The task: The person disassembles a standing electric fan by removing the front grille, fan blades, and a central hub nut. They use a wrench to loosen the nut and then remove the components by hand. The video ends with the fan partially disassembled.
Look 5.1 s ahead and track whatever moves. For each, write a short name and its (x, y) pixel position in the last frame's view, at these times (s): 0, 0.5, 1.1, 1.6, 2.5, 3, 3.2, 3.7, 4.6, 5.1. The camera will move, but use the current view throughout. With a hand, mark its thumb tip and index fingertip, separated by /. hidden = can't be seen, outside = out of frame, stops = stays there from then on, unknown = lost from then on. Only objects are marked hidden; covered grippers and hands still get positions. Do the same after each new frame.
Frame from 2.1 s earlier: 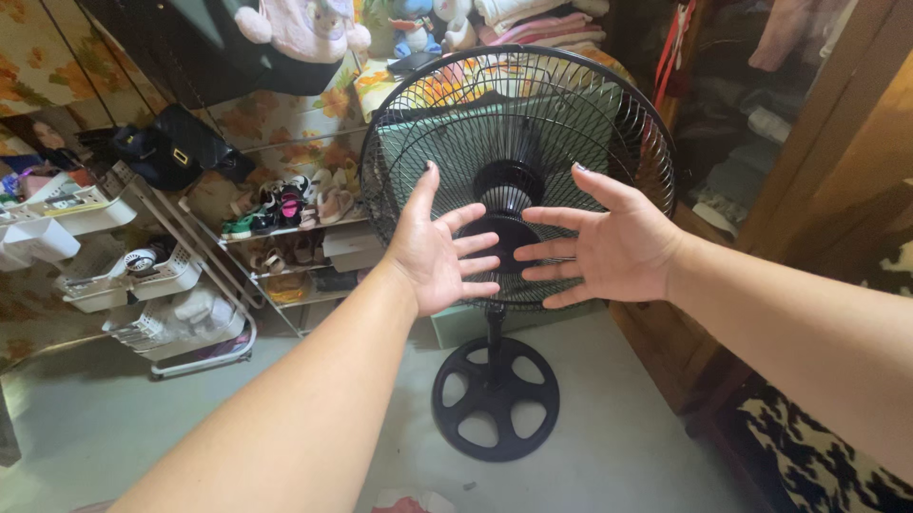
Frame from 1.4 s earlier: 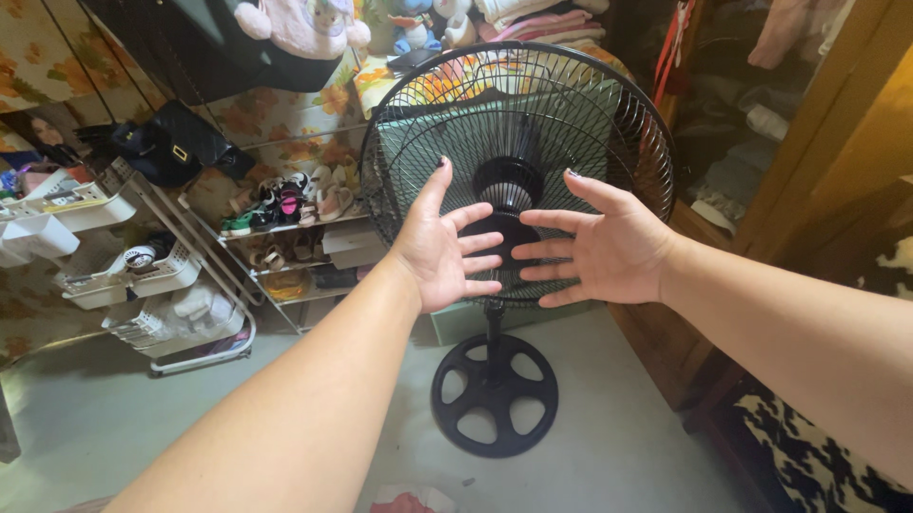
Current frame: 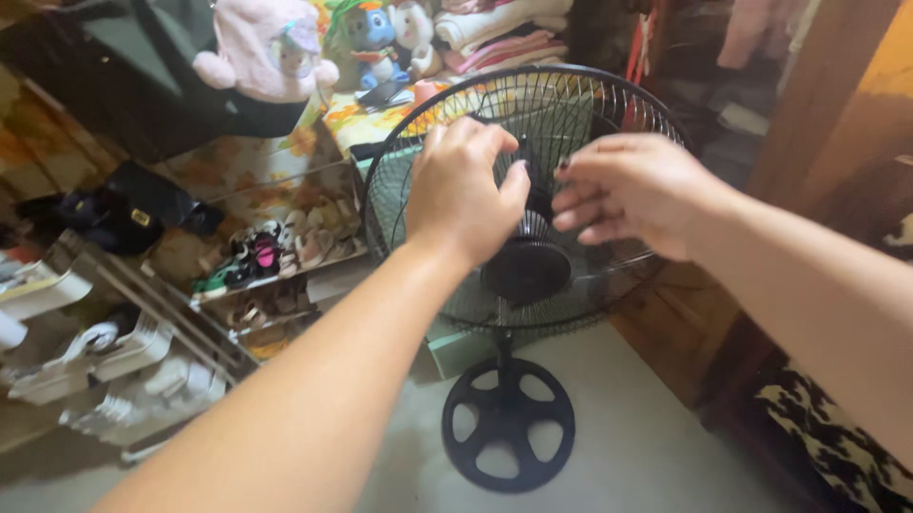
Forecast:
left hand: (520, 166)/(509, 155) (511, 49)/(490, 42) (528, 73)/(483, 96) (528, 55)/(487, 92) (505, 66)/(484, 96) (498, 69)/(477, 101) (505, 63)/(481, 93) (497, 71)/(475, 101) (507, 72)/(481, 106) (511, 73)/(489, 101)
right hand: (576, 163)/(566, 178) outside/(557, 9) (483, 109)/(474, 113) (468, 137)/(466, 151) (455, 168)/(458, 170) (451, 172)/(457, 175) (452, 168)/(454, 172) (450, 176)/(453, 179) (455, 169)/(450, 181) (461, 172)/(454, 184)

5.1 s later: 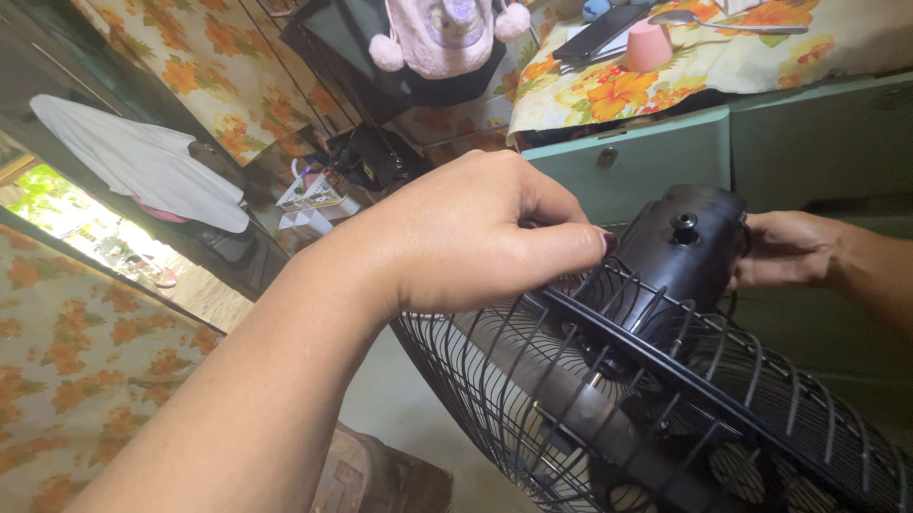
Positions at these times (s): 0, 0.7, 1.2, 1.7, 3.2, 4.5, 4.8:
left hand: (590, 249)/(578, 255) (578, 231)/(574, 231) (493, 260)/(515, 233) (502, 490)/(476, 348) outside/(517, 372) outside/(515, 373) outside/(508, 374)
right hand: (723, 220)/(699, 234) (723, 169)/(715, 190) (677, 167)/(674, 168) outside unknown

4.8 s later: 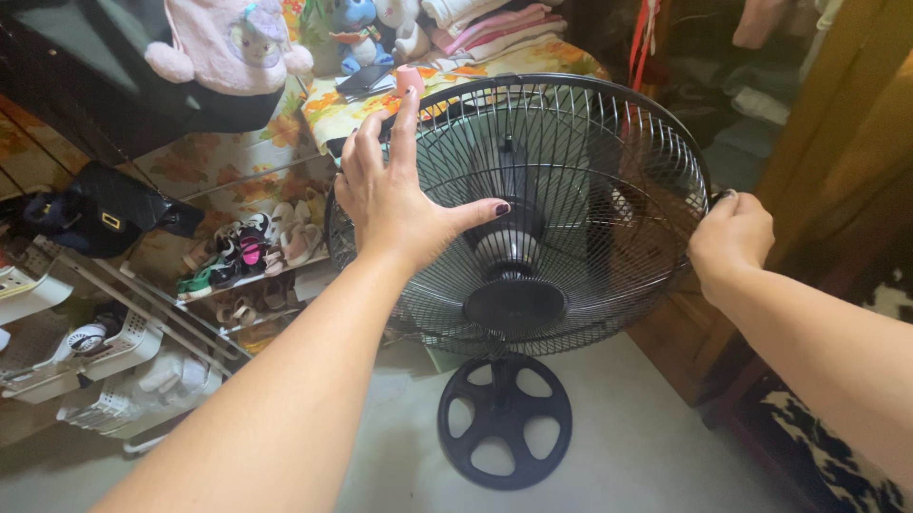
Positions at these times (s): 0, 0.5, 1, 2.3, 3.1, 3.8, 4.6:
left hand: (498, 215)/(406, 88) (501, 215)/(407, 85) (503, 217)/(412, 90) (327, 220)/(337, 246) (316, 210)/(327, 233) (318, 206)/(334, 219) (318, 214)/(324, 229)
right hand: (730, 194)/(718, 212) (737, 195)/(719, 215) (747, 193)/(735, 206) (463, 132)/(472, 60) (437, 126)/(465, 66) (436, 122)/(470, 74) (435, 125)/(464, 74)

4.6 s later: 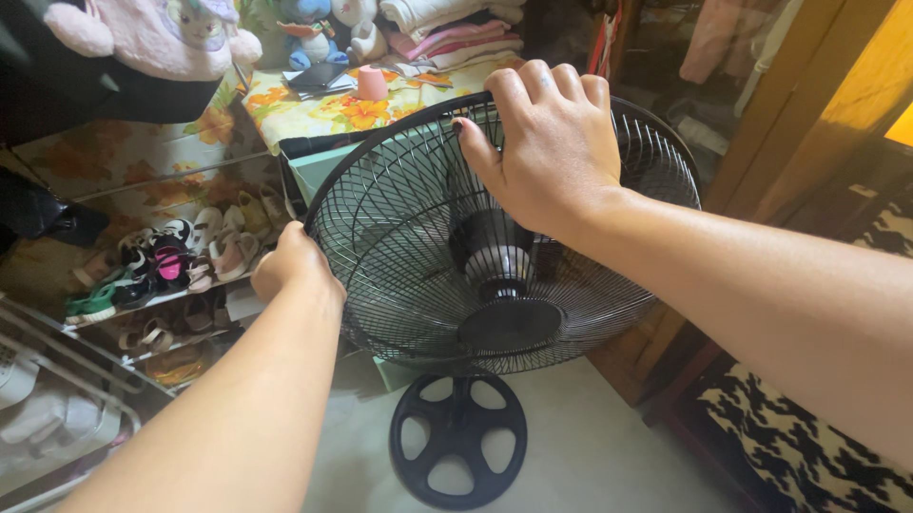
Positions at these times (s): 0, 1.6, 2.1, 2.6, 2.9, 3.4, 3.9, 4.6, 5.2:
left hand: (298, 224)/(305, 239) (303, 221)/(312, 240) (296, 224)/(311, 240) (447, 195)/(389, 127) (537, 183)/(500, 90) (547, 168)/(496, 85) (541, 97)/(504, 75) (526, 143)/(481, 80) (507, 307)/(459, 238)

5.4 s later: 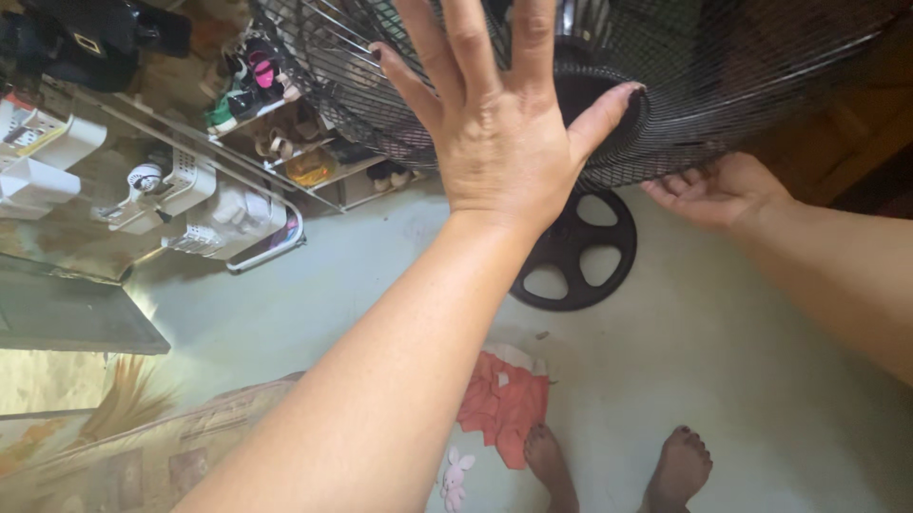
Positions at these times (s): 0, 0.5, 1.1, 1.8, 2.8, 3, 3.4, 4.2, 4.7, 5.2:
black wire front fan grille: (588, 78) (588, 78) (566, 102) (535, 99) (653, 106) (687, 104) (726, 105) (703, 112) (695, 137) (661, 104)
left hand: (626, 97)/outside (469, 172)/(459, 213) (412, 144)/(474, 157) (401, 162)/(470, 162) (472, 169)/(497, 175) (505, 158)/(533, 158) (524, 169)/(534, 171) (515, 149)/(548, 157) (511, 133)/(551, 137) (459, 124)/(513, 116)
right hand: (704, 142)/(670, 134) (689, 144)/(656, 145) (693, 174)/(669, 170) (681, 180)/(657, 187) (588, 232)/(579, 235) (607, 213)/(595, 218) (638, 218)/(628, 222) (625, 213)/(607, 218) (625, 227)/(608, 229) (726, 205)/(704, 209)

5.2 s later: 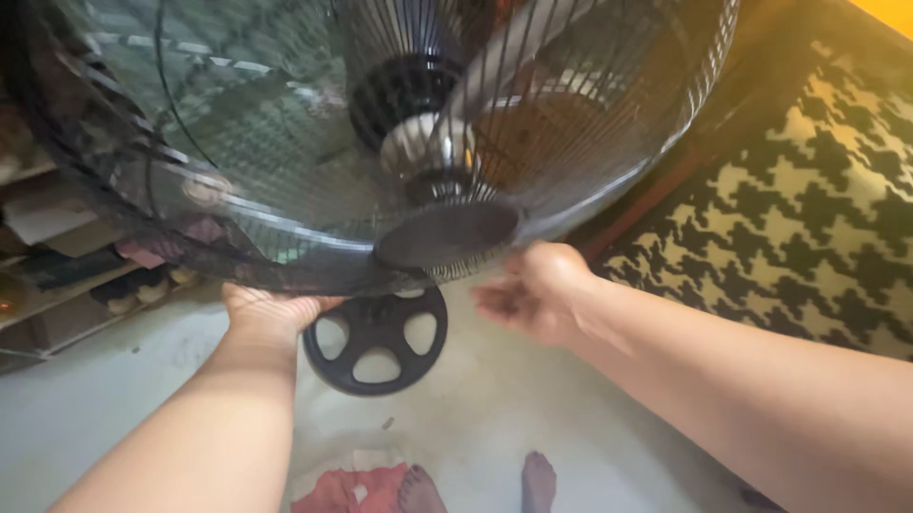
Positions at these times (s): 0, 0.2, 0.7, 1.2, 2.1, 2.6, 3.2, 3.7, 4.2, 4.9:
black wire front fan grille: (439, 185) (413, 153) (346, 117) (336, 80) (151, 489) outside outside outside outside hidden
left hand: (248, 216)/(312, 204) (175, 208)/(258, 193) outside/(94, 121) outside/(18, 31) outside outside outside outside outside (273, 203)/(232, 169)
right hand: (512, 265)/(498, 270) (544, 224)/(530, 228) (660, 26)/(636, 62) outside/(633, 14) (396, 278)/(382, 296) (241, 368)/(238, 373) (160, 502)/(153, 489) (186, 511)/(188, 505) (146, 492)/(157, 495) (355, 240)/(358, 223)

